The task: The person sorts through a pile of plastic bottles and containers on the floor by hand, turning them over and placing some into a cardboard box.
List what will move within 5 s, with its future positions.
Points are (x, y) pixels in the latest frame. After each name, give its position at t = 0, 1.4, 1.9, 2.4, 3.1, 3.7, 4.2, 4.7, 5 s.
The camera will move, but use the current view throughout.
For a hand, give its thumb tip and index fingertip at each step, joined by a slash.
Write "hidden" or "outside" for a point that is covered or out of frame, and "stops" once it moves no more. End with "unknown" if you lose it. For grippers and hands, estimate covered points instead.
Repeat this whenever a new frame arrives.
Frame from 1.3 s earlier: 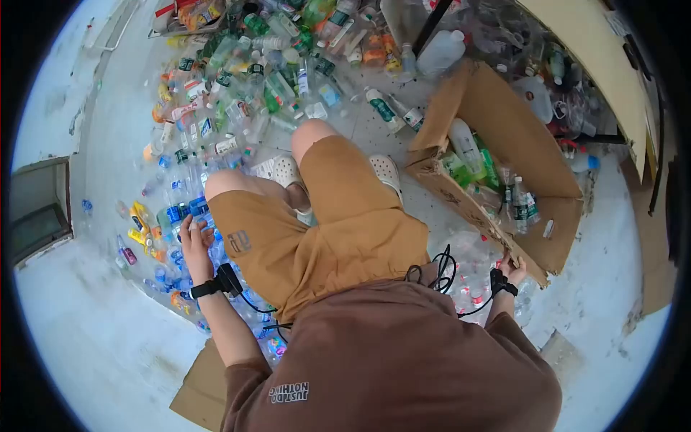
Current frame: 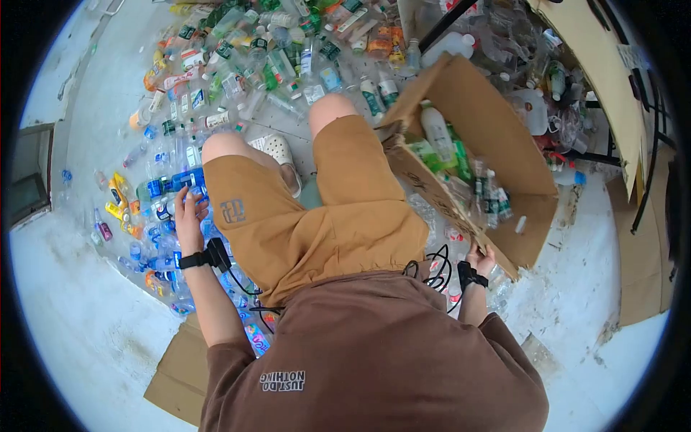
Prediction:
open cardboard box: (473, 164) (467, 157) (475, 153) (470, 148) stops
clear bottle with white and blue label: (307, 63) (307, 63) (307, 63) (307, 63) (307, 63) (312, 15) (507, 149) (460, 172) (465, 174)
left hand: (189, 194)/(189, 187) (185, 219)/(184, 211) (175, 244)/(173, 231) (167, 130)/(172, 103) (245, 31)/(242, 22) (245, 24)/(244, 16) (178, 98)/(179, 86) (177, 224)/(175, 214) (182, 213)/(181, 202)
right hand: (488, 245)/(487, 237) (472, 220)/(457, 212) (463, 203)/(447, 205) (439, 118)/(426, 118) (313, 53)/(326, 54) (324, 8)/(322, 10) (524, 151)/(516, 146) (477, 175)/(471, 174) (477, 181)/(472, 180)

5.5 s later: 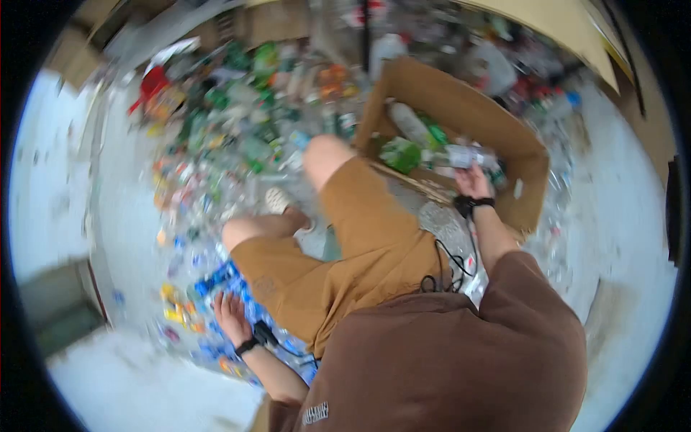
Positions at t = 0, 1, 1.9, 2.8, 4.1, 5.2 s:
clear bottle with white and blue label: (464, 158) (246, 334) hidden hidden hidden hidden
white bottle with green label: (329, 121) (329, 121) (329, 121) (329, 121) (440, 116) (423, 160)
left hand: (223, 299)/(219, 291) (265, 339)/(261, 342) (285, 323)/(283, 321) (200, 149)/(197, 143) (195, 173)/(192, 168) (202, 160)/(198, 155)
right hand: (473, 162)/(467, 158) (254, 259)/(253, 253) (286, 220)/(283, 213) (325, 110)/(328, 113) (438, 135)/(444, 126) (428, 154)/(433, 155)

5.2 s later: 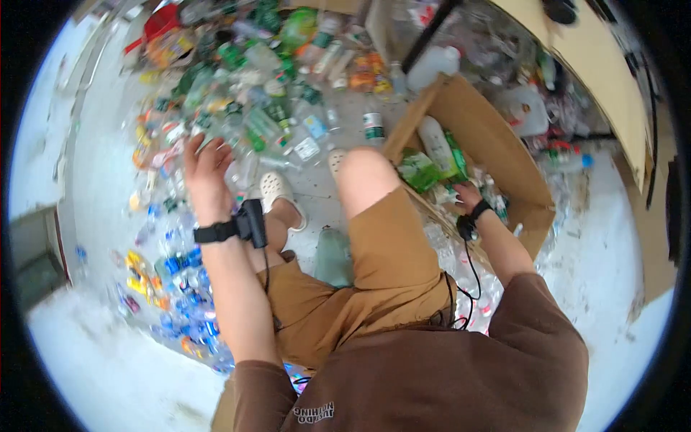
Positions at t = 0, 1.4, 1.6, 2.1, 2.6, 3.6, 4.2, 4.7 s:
small clear bottle with dark green label: (331, 112) (339, 112) (335, 112) (448, 120) (453, 154) hidden hidden hidden
left hand: (210, 145)/(204, 134) (194, 140)/(189, 126) (199, 135)/(193, 123) (210, 135)/(207, 123) (233, 125)/(226, 114) (220, 128)/(212, 115) (197, 143)/(189, 129) (197, 141)/(189, 127)
right hand: (454, 183)/(456, 183) (334, 128)/(347, 126) (332, 112)/(342, 116) (467, 149)/(462, 151) (466, 171)/(464, 174) (417, 131)/(416, 125) (320, 133)/(328, 125) (315, 135)/(327, 122)

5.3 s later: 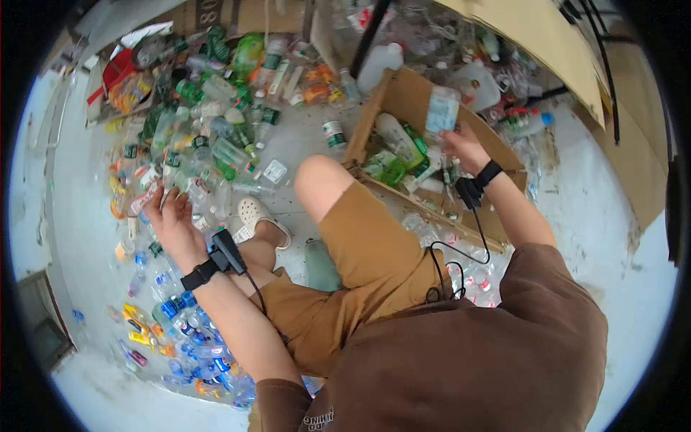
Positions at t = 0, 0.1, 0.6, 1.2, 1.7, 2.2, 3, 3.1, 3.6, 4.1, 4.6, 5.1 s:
clear bottle with light blue label: (442, 113) (465, 145) (420, 172) hidden hidden hidden hidden hidden hidden hidden (378, 174) (378, 174)
clear bottle with blue, white and orange label: (194, 190) (194, 190) (194, 190) (194, 190) (194, 190) (194, 190) (197, 192) (194, 190) (178, 229) (368, 165) (433, 169) (400, 164)
left hand: (169, 196)/(162, 186) (168, 211)/(159, 200) (188, 360)/(177, 352) (204, 346)/(191, 339) (224, 360)/(214, 352) (222, 334)/(216, 327) (219, 206)/(215, 213) (215, 207)/(212, 213) (179, 273)/(159, 263) (217, 336)/(187, 332) (217, 338)/(198, 330) (221, 335)/(201, 326)
right hand: (440, 132)/(442, 124) (463, 162)/(466, 154) (428, 189)/(431, 169) (419, 174)/(414, 166) (423, 190)/(412, 181) (261, 192)/(251, 193) (220, 160)/(218, 163) (220, 160)/(217, 163) (214, 167)/(214, 164) (425, 161)/(411, 140) (445, 175)/(442, 177) (413, 170)/(416, 177)

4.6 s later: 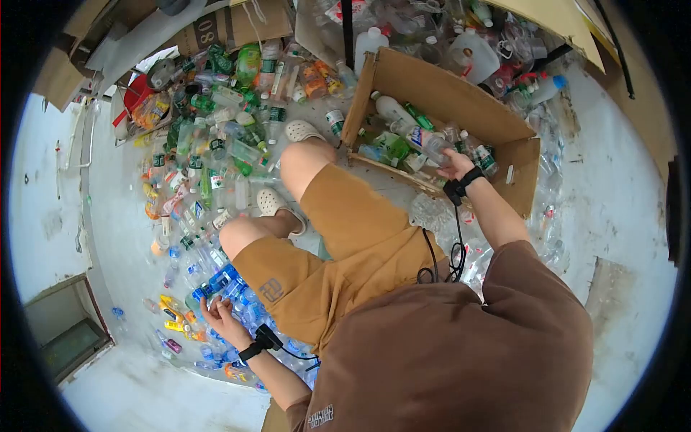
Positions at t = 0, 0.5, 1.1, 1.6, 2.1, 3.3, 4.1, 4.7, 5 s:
clear bottle with blue, white and orange label: (426, 141) (395, 142) (386, 136) stops
clear bottle with white and green label: hidden hidden hidden hidden hidden (235, 215) (280, 180) (466, 164) (460, 162)
left hand: (217, 303)/(204, 297) (219, 299)/(206, 292) (221, 295)/(207, 289) (229, 291)/(216, 286) (245, 255)/(238, 249) (243, 235)/(244, 236) (269, 280)/(253, 252) (224, 305)/(222, 296) (224, 300)/(222, 292)
right hand: (441, 147)/(442, 151) (411, 146)/(417, 154) (406, 150)/(406, 148) (345, 115)/(337, 113) (233, 169)/(228, 172) (231, 172)/(230, 174) (292, 230)/(280, 201) (468, 166)/(466, 171) (458, 166)/(456, 171)

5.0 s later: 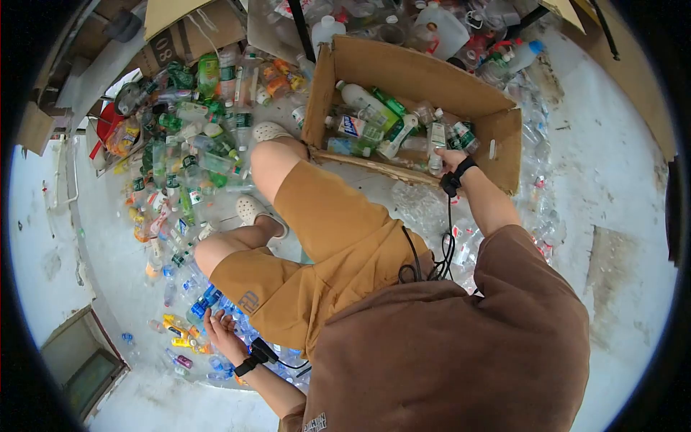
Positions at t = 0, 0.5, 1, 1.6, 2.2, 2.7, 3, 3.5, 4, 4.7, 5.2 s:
clear bottle with white and green label: (436, 143) (422, 143) hidden hidden hidden hidden hidden (421, 143) (421, 143) (421, 143) hidden
large clear bottle with green label and white cap: (176, 174) (176, 174) (176, 174) (176, 174) (176, 169) (151, 209) (155, 280) (430, 102) (454, 156) (438, 168) hidden
left hand: (210, 318)/(208, 310) (210, 319)/(208, 311) (202, 312)/(198, 303) (183, 225)/(181, 220) (196, 172)/(185, 183) (173, 246)/(155, 233) (185, 313)/(157, 292) (206, 325)/(193, 315) (206, 317)/(196, 306) (209, 317)/(199, 306) (213, 314)/(203, 304)
right hand: (434, 148)/(433, 153) (425, 153)/(428, 158) (402, 144)/(400, 138) (182, 194)/(183, 192) (184, 191)/(185, 191) (180, 182)/(181, 177) (188, 221)/(180, 204) (463, 132)/(461, 130) (456, 165)/(458, 168) (468, 172)/(469, 166) (417, 146)/(413, 141)

